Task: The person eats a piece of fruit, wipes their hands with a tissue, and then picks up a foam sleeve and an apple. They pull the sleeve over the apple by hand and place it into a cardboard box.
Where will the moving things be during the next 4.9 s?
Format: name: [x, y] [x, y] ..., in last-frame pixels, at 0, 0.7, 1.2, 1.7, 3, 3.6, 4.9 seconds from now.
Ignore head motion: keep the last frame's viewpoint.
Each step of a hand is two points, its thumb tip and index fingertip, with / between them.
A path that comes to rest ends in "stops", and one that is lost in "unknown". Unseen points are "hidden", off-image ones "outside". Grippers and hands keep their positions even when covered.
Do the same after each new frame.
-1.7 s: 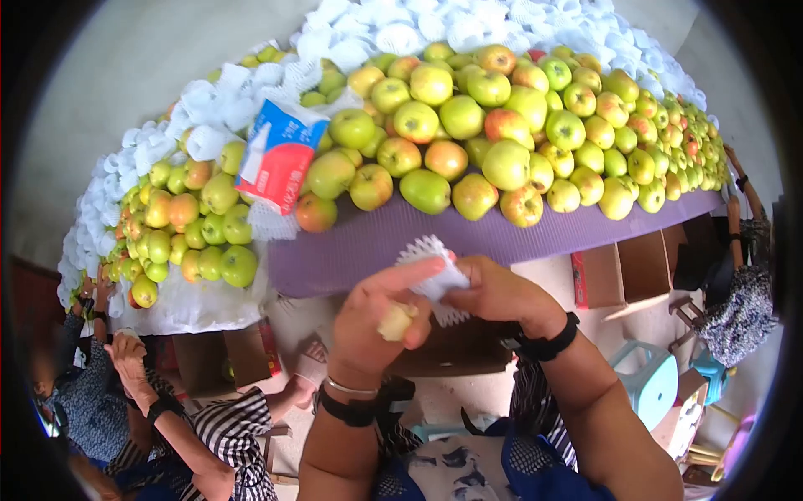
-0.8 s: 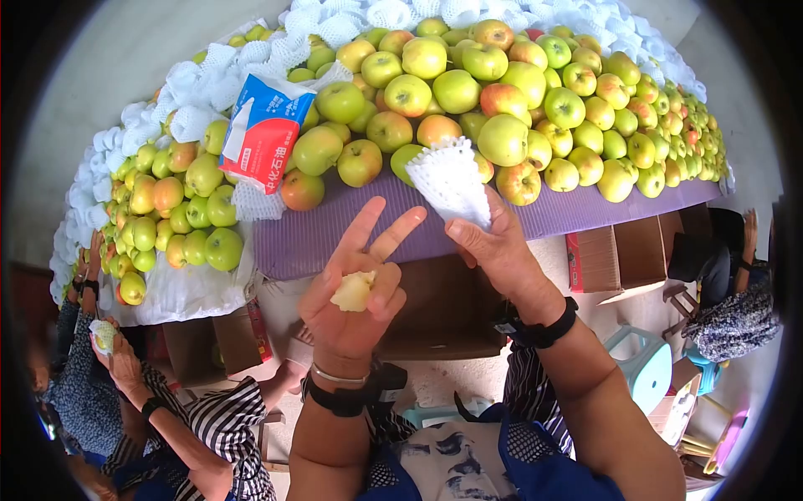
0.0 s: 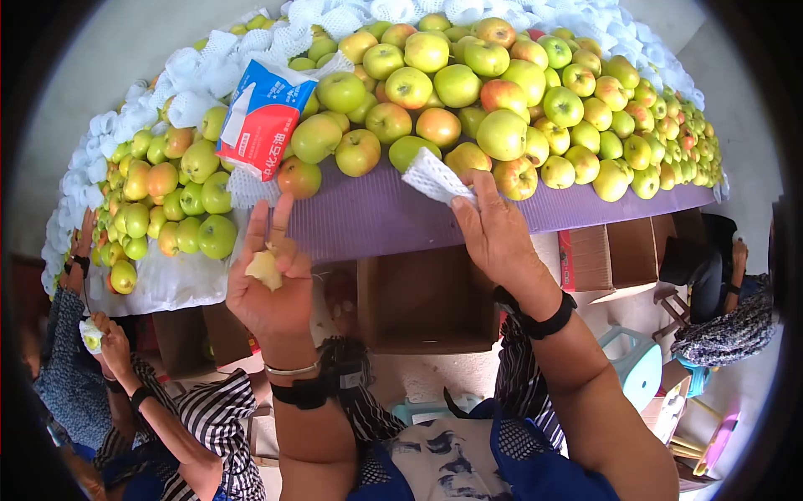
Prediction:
partly eaten fruit piece: [265, 268] [241, 276] [248, 279] [288, 249] hidden [420, 283] hidden
white foam net sleeve: [437, 178] [355, 221] [348, 207] [369, 201] stops
left hand: [243, 254]/[264, 202] [220, 263]/[233, 237] [227, 261]/[241, 247] [261, 254]/[279, 230] outside [382, 322]/[435, 268] outside
right hand: [454, 209]/[468, 183] [371, 245]/[371, 214] [364, 226]/[346, 200] [362, 238]/[357, 212] [452, 202]/[455, 191] [454, 202]/[456, 191] [449, 206]/[452, 195]

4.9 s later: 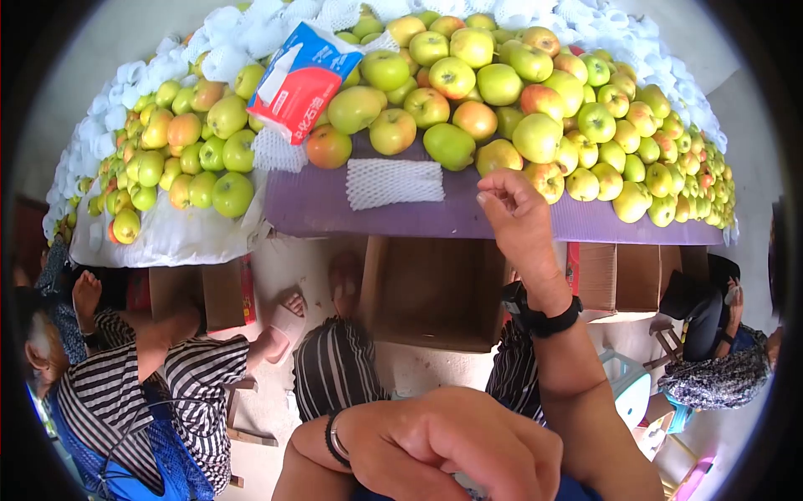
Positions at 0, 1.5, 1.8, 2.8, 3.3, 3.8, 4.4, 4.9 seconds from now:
left hand: outside [580, 455]/[594, 431] [607, 453]/[611, 452] [607, 481]/[605, 490] [591, 458]/[589, 456] [469, 366]/[443, 305] [261, 102]/[253, 90] [265, 91]/[260, 96]

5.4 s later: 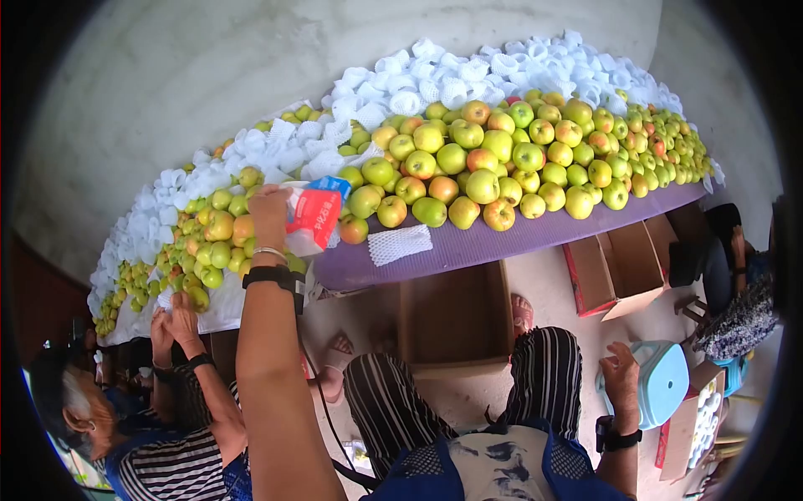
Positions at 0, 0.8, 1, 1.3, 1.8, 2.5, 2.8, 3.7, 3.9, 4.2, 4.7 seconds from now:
red and blue tissue pack: [316, 215] [316, 230] stops
white paper tissue: [294, 195] [283, 209] [278, 206] [284, 184] [549, 347] [568, 402] [621, 384] [654, 390] [588, 428] [542, 425] [533, 424]
left hand: [290, 187]/[285, 187] [267, 191]/[268, 189] [257, 189]/[259, 185] [240, 187]/[247, 177] [476, 314]/[514, 286] [551, 422]/[557, 333] [494, 403]/[537, 351] [530, 382]/[577, 359] [534, 377]/[568, 365] [501, 375]/[514, 365] [452, 370]/[509, 347]
right hand: [604, 362]/[611, 348] [587, 363]/[592, 347] [587, 363]/[592, 348] [587, 363]/[591, 347] [493, 350]/[511, 295] [566, 344]/[537, 321] [579, 353]/[570, 347] [619, 340]/[599, 336] [532, 390]/[548, 353] [512, 411]/[542, 360] [510, 399]/[524, 371]

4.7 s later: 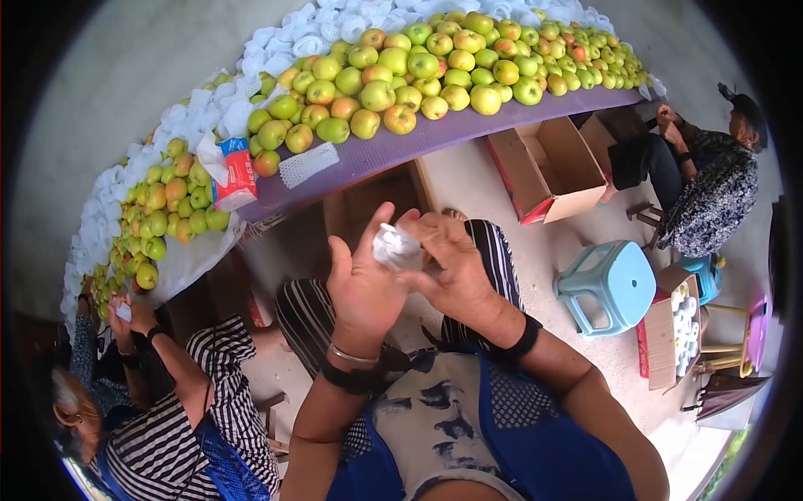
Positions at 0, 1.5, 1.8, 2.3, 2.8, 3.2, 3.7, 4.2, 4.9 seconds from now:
white paper tissue: [397, 248] hidden hidden [484, 267] [553, 255] [488, 248] [500, 261] [526, 239] [533, 242]
left hand: [332, 234]/[394, 208] [426, 497]/[501, 465] outside/[507, 485] [468, 259]/[479, 239] [491, 290]/[524, 262] [467, 241]/[513, 230] [505, 255]/[511, 215] [527, 267]/[561, 253] [417, 224]/[435, 223]
right hand: [411, 266]/[412, 227] [470, 256]/[468, 243] [477, 255]/[474, 241] [500, 326]/[496, 251] [569, 238]/[538, 239] [494, 256]/[489, 240] [512, 243]/[506, 238] [527, 248]/[522, 237] [537, 248]/[526, 238]

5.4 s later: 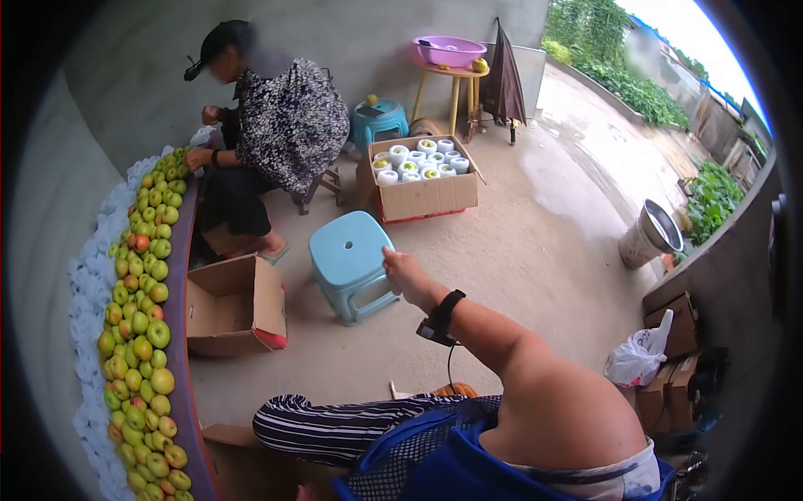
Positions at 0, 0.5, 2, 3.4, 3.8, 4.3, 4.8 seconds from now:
white paper tissue: [386, 252] [507, 251] hidden hidden hidden hidden hidden
left hand: [298, 481]/[307, 474] [321, 451]/[329, 450] outside outside outside outside outside
right hand: [385, 252]/[387, 271] [508, 249]/[509, 254] outside outside outside outside [179, 500]/[158, 487]

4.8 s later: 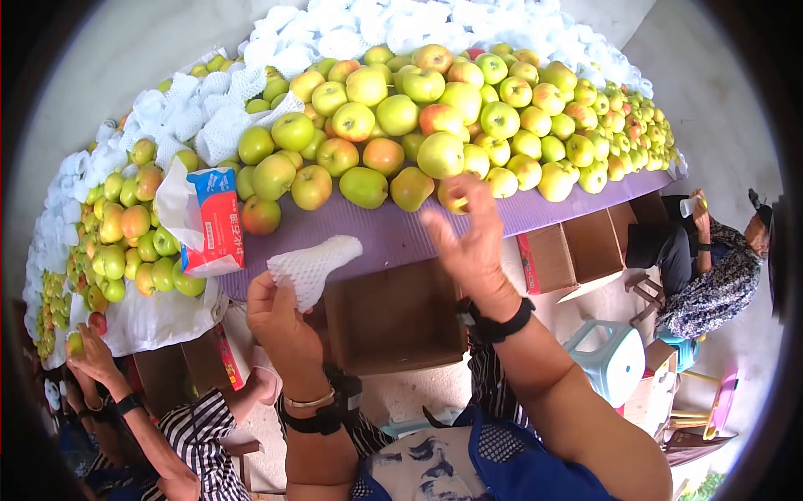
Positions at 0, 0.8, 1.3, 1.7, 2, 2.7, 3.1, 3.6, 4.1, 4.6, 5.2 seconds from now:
white foam net sleeve: [311, 266] [314, 262] [332, 251] [331, 266] [319, 279] [295, 261] [324, 243] [338, 257] [344, 234] [337, 244] [346, 233]
large yellow-green apple: [440, 154] [440, 150] [423, 183] [370, 231] [352, 247] [384, 248] [367, 293] [372, 277] [371, 251] [362, 257] [335, 257]
left hand: [286, 281]/[284, 270] [292, 273]/[290, 266] [306, 267]/[308, 252] [353, 270]/[347, 243] [306, 268]/[316, 247] [294, 266]/[285, 256] [338, 262]/[332, 259] [329, 264]/[327, 257] [350, 275]/[344, 269] [334, 275]/[332, 274] [335, 275]/[323, 251]
right hand: [420, 226]/[446, 182] [426, 176]/[453, 135] [429, 204]/[426, 159] [376, 258]/[381, 205] [378, 266]/[359, 214] [408, 282]/[370, 215] [394, 320]/[349, 262] [383, 295]/[360, 260] [362, 275]/[377, 210] [362, 287]/[363, 225] [353, 290]/[356, 237]

